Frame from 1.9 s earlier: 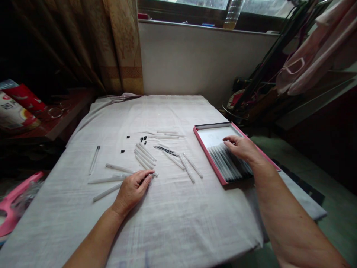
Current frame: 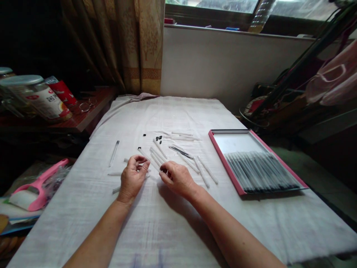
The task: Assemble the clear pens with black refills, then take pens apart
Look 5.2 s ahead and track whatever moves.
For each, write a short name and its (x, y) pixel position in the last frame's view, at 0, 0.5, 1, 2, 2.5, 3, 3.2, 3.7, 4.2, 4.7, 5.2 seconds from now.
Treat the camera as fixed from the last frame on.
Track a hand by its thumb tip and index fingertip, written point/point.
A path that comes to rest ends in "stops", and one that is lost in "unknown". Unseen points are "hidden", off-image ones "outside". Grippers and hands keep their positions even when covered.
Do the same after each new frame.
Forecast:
clear pen barrel: (148, 159) (142, 160) (153, 165) (155, 167) (154, 166) (154, 168) (155, 167) (152, 165) (155, 167) (160, 169) (160, 169)
black ink refill: hidden hidden (179, 152) (176, 153) (180, 141) (175, 150) (164, 159) (153, 166) (155, 168) (160, 170) (160, 169)
small black end plug: hidden hidden hidden hidden hidden hidden hidden (161, 141) (172, 148) (174, 159) (174, 161)
left hand: (149, 160)/(144, 159) (145, 159)/(146, 160) (154, 167)/(155, 166) (157, 169)/(157, 166) (155, 168)/(156, 165) (156, 168)/(157, 165) (155, 168)/(157, 165) (152, 167)/(154, 164) (156, 169)/(157, 166) (160, 172)/(162, 167) (161, 172)/(164, 167)
right hand: (161, 173)/(160, 172) (184, 153)/(183, 152) (190, 156)/(188, 157) (187, 155)/(186, 156) (188, 136)/(183, 138) (182, 137)/(178, 146) (170, 155)/(164, 153) (161, 142)/(160, 142) (173, 148)/(169, 148) (176, 160)/(171, 158) (176, 162)/(170, 161)

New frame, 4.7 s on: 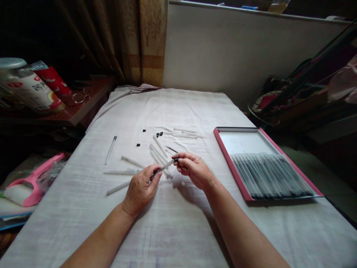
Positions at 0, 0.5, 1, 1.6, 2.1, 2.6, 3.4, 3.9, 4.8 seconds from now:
clear pen barrel: (159, 170) (160, 170) (164, 172) (163, 171) (163, 171) (162, 171) (163, 171) (162, 172) (162, 163)
black ink refill: (159, 170) (160, 170) (164, 172) (163, 171) (163, 171) (162, 171) (163, 171) (162, 171) (161, 163)
left hand: (160, 174)/(162, 168) (160, 174)/(164, 168) (163, 177)/(166, 171) (162, 175)/(165, 169) (162, 176)/(166, 170) (161, 175)/(165, 169) (161, 176)/(165, 170) (162, 176)/(165, 170) (155, 167)/(155, 164)
right hand: (177, 162)/(172, 158) (177, 163)/(171, 161) (175, 160)/(179, 170) (177, 161)/(180, 173) (176, 162)/(179, 174) (178, 164)/(179, 170) (178, 165)/(177, 167) (178, 167)/(176, 166) (183, 158)/(183, 167)

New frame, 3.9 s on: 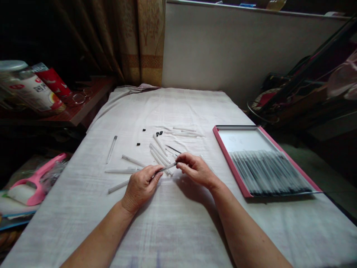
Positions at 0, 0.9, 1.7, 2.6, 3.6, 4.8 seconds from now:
clear pen barrel: (162, 170) (162, 162) (129, 162) (99, 155) (122, 159) (152, 172)
black ink refill: (162, 170) (161, 162) (128, 161) (99, 155) (122, 159) (152, 172)
small black end plug: (176, 163) (181, 159) (142, 177) hidden hidden hidden
clear pen cap: hidden hidden hidden (152, 145) (150, 159) (170, 167)
left hand: (162, 174)/(165, 168) (155, 165)/(155, 163) (125, 152)/(132, 155) (94, 147)/(105, 148) (128, 155)/(129, 151) (158, 173)/(161, 166)
right hand: (178, 165)/(176, 164) (183, 156)/(183, 165) (176, 160)/(177, 171) (154, 145)/(152, 145) (148, 162)/(145, 159) (174, 168)/(169, 165)

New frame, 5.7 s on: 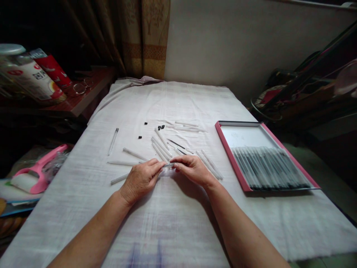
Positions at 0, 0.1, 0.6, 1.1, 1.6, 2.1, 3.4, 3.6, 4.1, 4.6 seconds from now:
clear pen barrel: (161, 167) (161, 167) (167, 161) (262, 151) (262, 159) hidden hidden hidden hidden hidden
black ink refill: (161, 167) (161, 167) (167, 161) (262, 151) (262, 159) hidden hidden hidden hidden hidden
clear pen cap: (172, 165) (172, 165) (176, 157) (271, 130) hidden hidden hidden hidden hidden hidden
clear pen barrel: (208, 167) (208, 167) (208, 167) (208, 167) (208, 167) (208, 167) (161, 152) (161, 154) (155, 152) (150, 151)
black ink refill: hidden hidden (182, 152) (182, 152) (182, 152) (182, 152) (183, 152) (183, 152) (192, 132) (194, 133)
left hand: (160, 170)/(168, 165) (160, 170)/(168, 165) (166, 166)/(172, 158) (160, 165)/(164, 162) (154, 162)/(156, 166) (142, 154)/(146, 159) (155, 162)/(156, 155) (154, 160)/(156, 156) (149, 156)/(152, 150) (151, 156)/(153, 152)
right hand: (173, 166)/(168, 164) (173, 166)/(168, 164) (170, 161)/(171, 158) (263, 131)/(266, 123) (259, 147)/(257, 142) (211, 147)/(208, 149) (188, 154)/(185, 153) (190, 154)/(186, 153) (197, 142)/(190, 141) (204, 126)/(194, 128)

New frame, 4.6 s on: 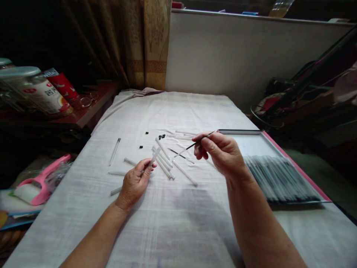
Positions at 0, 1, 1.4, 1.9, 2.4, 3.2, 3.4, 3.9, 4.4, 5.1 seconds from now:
clear pen barrel: (151, 162) (155, 164) (155, 165) (157, 165) (152, 163) (141, 158) (142, 158) (151, 162) (158, 167) (163, 172)
black ink refill: (193, 145) (192, 161) (184, 150) (185, 139) (163, 150) (140, 158) (141, 158) (151, 162) (158, 167) (162, 172)
small black end plug: (163, 136) (163, 136) (163, 136) (163, 136) (163, 136) (164, 135) (164, 136) (169, 150) (173, 156) (174, 160)
left hand: (151, 167)/(153, 162) (153, 170)/(155, 163) (153, 169)/(155, 163) (155, 170)/(157, 164) (153, 168)/(155, 164) (142, 159)/(144, 159) (143, 159)/(146, 160) (152, 166)/(153, 159) (158, 172)/(161, 166) (161, 177)/(166, 169)
right hand: (201, 140)/(193, 140) (181, 147)/(179, 141) (182, 151)/(180, 149) (175, 148)/(170, 150) (170, 158)/(162, 140) (165, 135)/(164, 136) (166, 137)/(166, 138) (170, 151)/(167, 150) (174, 157)/(170, 155) (174, 163)/(182, 173)

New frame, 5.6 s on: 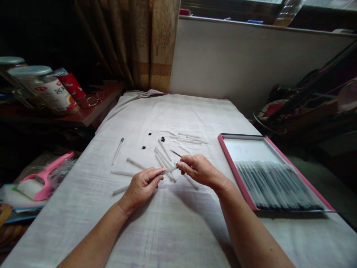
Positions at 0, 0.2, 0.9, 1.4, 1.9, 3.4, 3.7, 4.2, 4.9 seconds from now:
clear pen barrel: (165, 172) (164, 172) (164, 172) (164, 172) (161, 168) (157, 177) (160, 177) (162, 180) (165, 180)
black ink refill: (165, 172) (164, 172) (164, 172) (164, 172) (161, 168) (157, 177) (160, 177) (162, 180) (165, 180)
clear pen cap: hidden hidden hidden hidden hidden (182, 171) (181, 171) (179, 174) (175, 179)
left hand: (163, 177)/(169, 171) (163, 177)/(169, 171) (162, 176)/(168, 170) (161, 176)/(167, 170) (157, 173)/(164, 167) (164, 178)/(167, 173) (165, 180)/(169, 175) (165, 182)/(170, 178) (167, 184)/(172, 179)
right hand: (177, 164)/(182, 173) (179, 169)/(177, 167) (179, 168)/(178, 168) (178, 166)/(180, 172) (176, 163)/(180, 175) (182, 173)/(178, 170) (182, 174)/(177, 170) (180, 176)/(174, 173) (177, 180)/(172, 179)

